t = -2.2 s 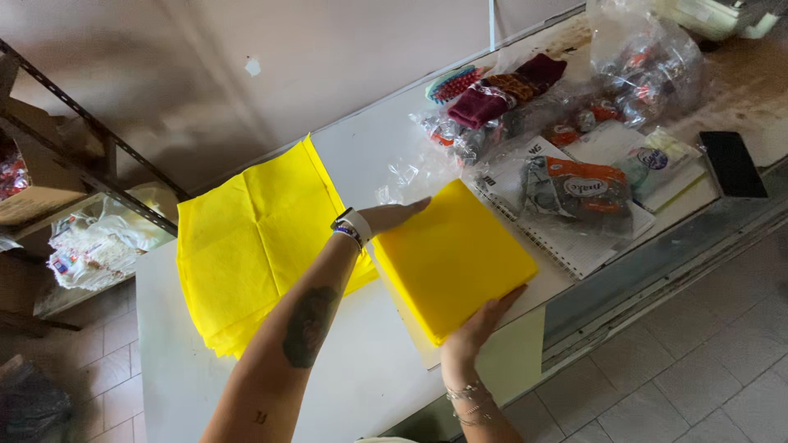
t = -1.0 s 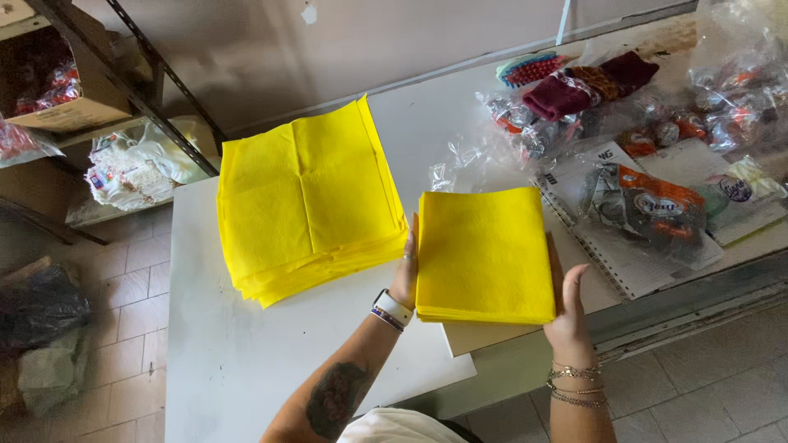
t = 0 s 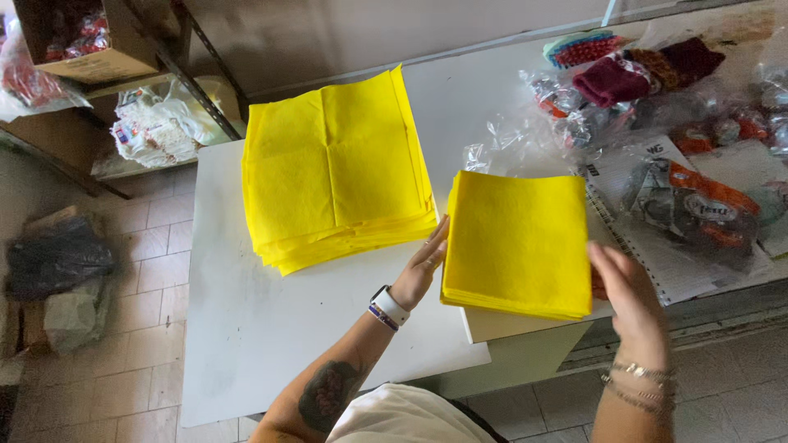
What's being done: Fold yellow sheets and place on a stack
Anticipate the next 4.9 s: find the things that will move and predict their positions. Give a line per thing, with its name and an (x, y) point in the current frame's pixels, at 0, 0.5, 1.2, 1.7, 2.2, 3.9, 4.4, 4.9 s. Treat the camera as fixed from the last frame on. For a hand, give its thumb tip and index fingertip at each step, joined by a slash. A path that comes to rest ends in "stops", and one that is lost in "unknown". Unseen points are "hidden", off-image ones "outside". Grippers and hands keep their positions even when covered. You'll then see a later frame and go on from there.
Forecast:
stack of folded yellow sheets: (517, 245) (524, 244) (523, 244) (521, 242) (522, 246) (535, 252) stops
yellow cloth sheet: (330, 154) (330, 154) (330, 154) (330, 154) (330, 154) (330, 154) (321, 149) (317, 271)
left hand: (444, 251)/(451, 226) (451, 250)/(452, 224) (462, 228)/(451, 206) (463, 230)/(453, 204) (475, 255)/(444, 217) (356, 237)/(354, 227) (348, 226)/(335, 224) (336, 384)/(337, 369)
right hand: (591, 252)/(573, 264) (573, 261)/(575, 261) (597, 252)/(573, 243) (591, 249)/(568, 245) (562, 240)/(587, 226) unknown

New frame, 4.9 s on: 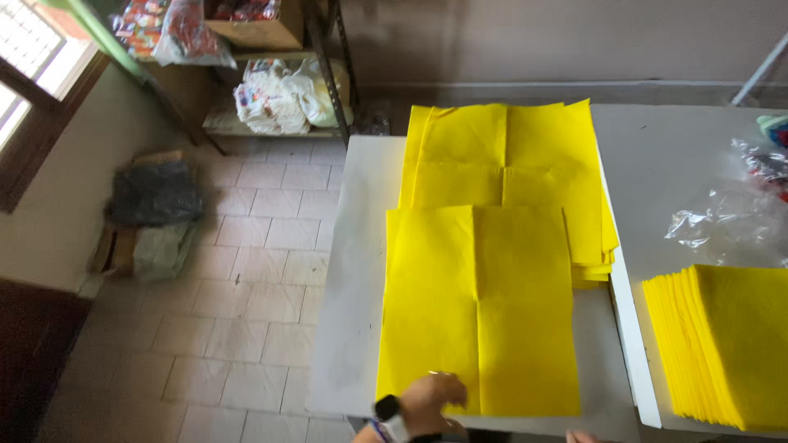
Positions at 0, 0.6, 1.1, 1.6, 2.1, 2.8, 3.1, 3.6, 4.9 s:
yellow cloth sheet: (477, 302) (471, 309) (484, 277) (470, 334) (463, 349) (462, 339) (455, 335) (485, 388) (480, 366)
left hand: (457, 418)/(461, 402) (380, 297)/(375, 296) (368, 270)/(364, 264) (375, 377)/(368, 367) (459, 389)/(458, 352) (459, 428)/(464, 397) (466, 390)/(452, 393) (475, 396)/(465, 401) (432, 318)/(434, 312)
right hand: (561, 410)/(561, 412) (561, 312)/(560, 306) (604, 285)/(606, 291) (581, 395)/(589, 387) (492, 409)/(485, 370) (538, 415)/(537, 384) (537, 407)/(534, 379) (510, 397)/(513, 359) (517, 397)/(530, 352)

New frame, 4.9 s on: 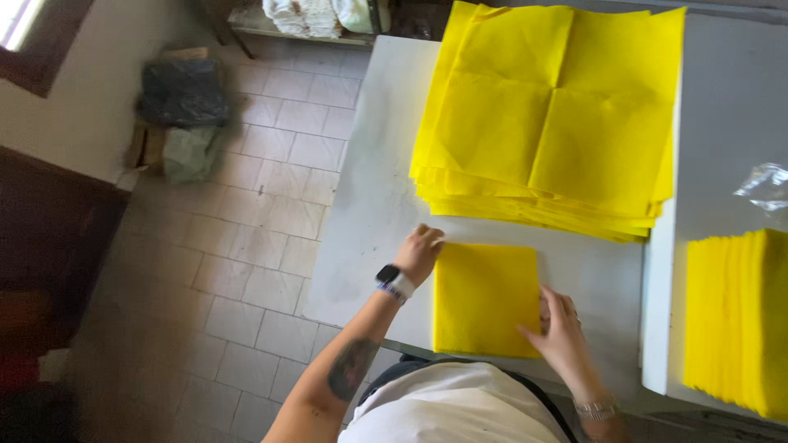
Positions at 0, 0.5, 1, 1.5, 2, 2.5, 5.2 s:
yellow cloth sheet: (486, 299) (488, 297) (490, 298) (488, 298) (482, 299) (632, 332) hidden
left hand: (444, 246)/(447, 241) (448, 262)/(443, 243) (443, 285)/(442, 266) (442, 291)/(445, 279) (435, 294)/(435, 268) (542, 309)/(538, 242) (504, 199)/(511, 187)
right hand: (520, 334)/(543, 295) (498, 361)/(508, 329) (500, 362)/(504, 353) (499, 362)/(506, 350) (508, 320)/(521, 310) (691, 395)/(681, 346) unknown

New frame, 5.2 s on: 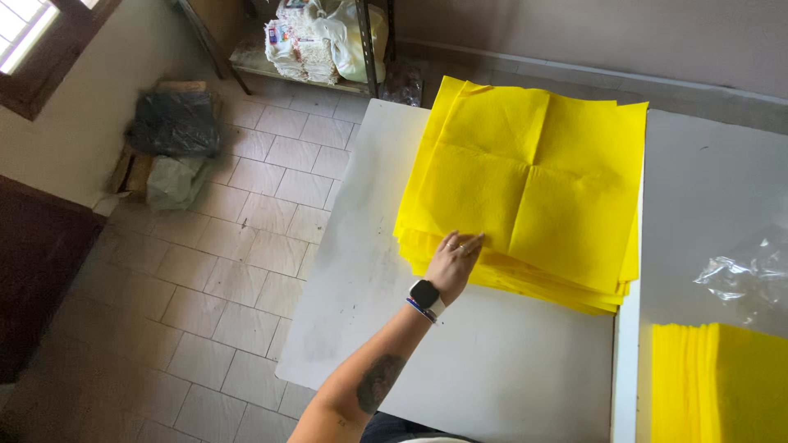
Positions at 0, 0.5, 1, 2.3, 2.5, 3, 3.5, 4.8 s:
yellow cloth sheet: (531, 167) (531, 166) (454, 329) (471, 303) (443, 339) (432, 349) stops
left hand: (476, 265)/(482, 253) (485, 237)/(483, 227) (413, 418)/(413, 396) (341, 324)/(330, 320) (343, 350)/(334, 333) (429, 378)/(438, 342) (386, 314)/(380, 285) (388, 260)/(365, 233)

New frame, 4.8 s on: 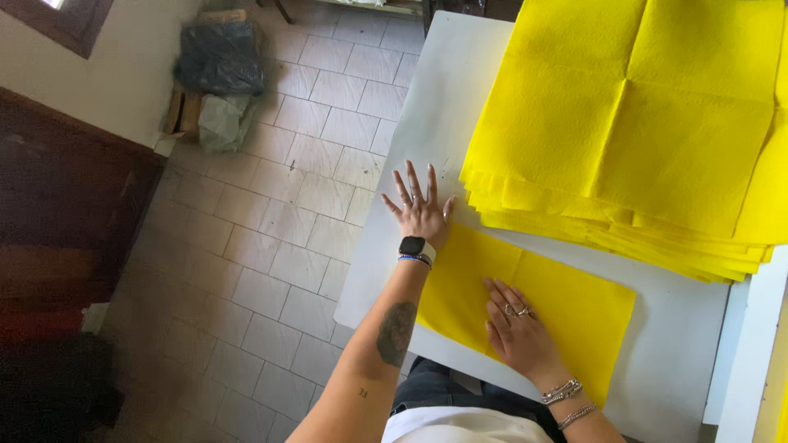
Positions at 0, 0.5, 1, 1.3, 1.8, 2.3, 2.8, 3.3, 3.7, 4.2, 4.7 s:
yellow cloth sheet: (512, 303) (512, 304) (510, 303) (509, 298) (508, 295) (509, 296) (504, 296) (497, 286) (533, 352) (516, 309) (546, 341)
left hand: (456, 202)/(431, 170) (447, 173)/(417, 143) (480, 275)/(452, 239) (468, 247)/(441, 212) (482, 292)/(476, 252) (408, 292)/(391, 259) (476, 383)/(474, 362) (464, 332)/(471, 322) (472, 315)/(450, 309) (465, 296)/(455, 270) (483, 324)/(488, 298)
right hand: (487, 328)/(487, 311) (487, 328)/(482, 298) (487, 324)/(486, 301) (487, 324)/(486, 303) (489, 345)/(490, 302) (492, 344)/(494, 299) (535, 274)/(532, 253) (553, 285)/(544, 257) (610, 348)/(614, 332) (564, 330)/(591, 313) (599, 405)/(609, 365)

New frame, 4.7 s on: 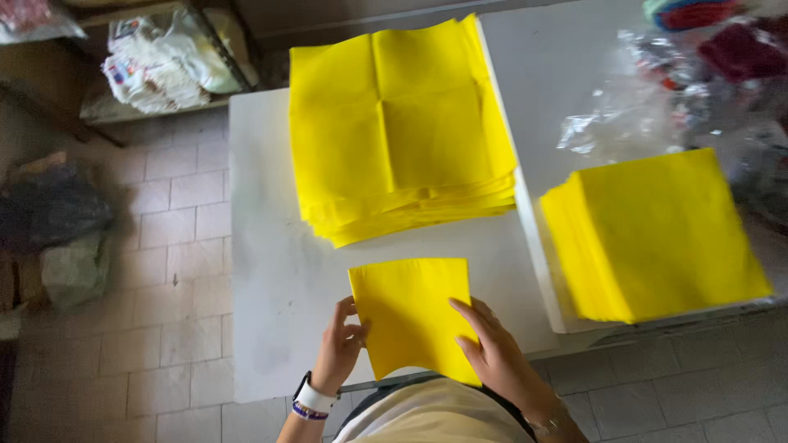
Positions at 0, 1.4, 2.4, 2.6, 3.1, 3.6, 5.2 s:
stack of folded yellow sheets: (653, 236) (653, 236) (639, 238) (630, 238) stops
yellow cloth sheet: (414, 316) (686, 231) hidden hidden hidden hidden hidden
left hand: (368, 331)/(363, 307) (619, 178)/(626, 163) (663, 170)/(610, 176) (648, 180)/(609, 178) (663, 183)/(635, 185) (632, 182)/(613, 177) (399, 221)/(403, 214)
right hand: (462, 343)/(453, 308) (665, 316)/(735, 295) (718, 314)/(754, 306) (666, 280)/(750, 304) (721, 326)/(752, 306) (749, 320)/(783, 302) unknown

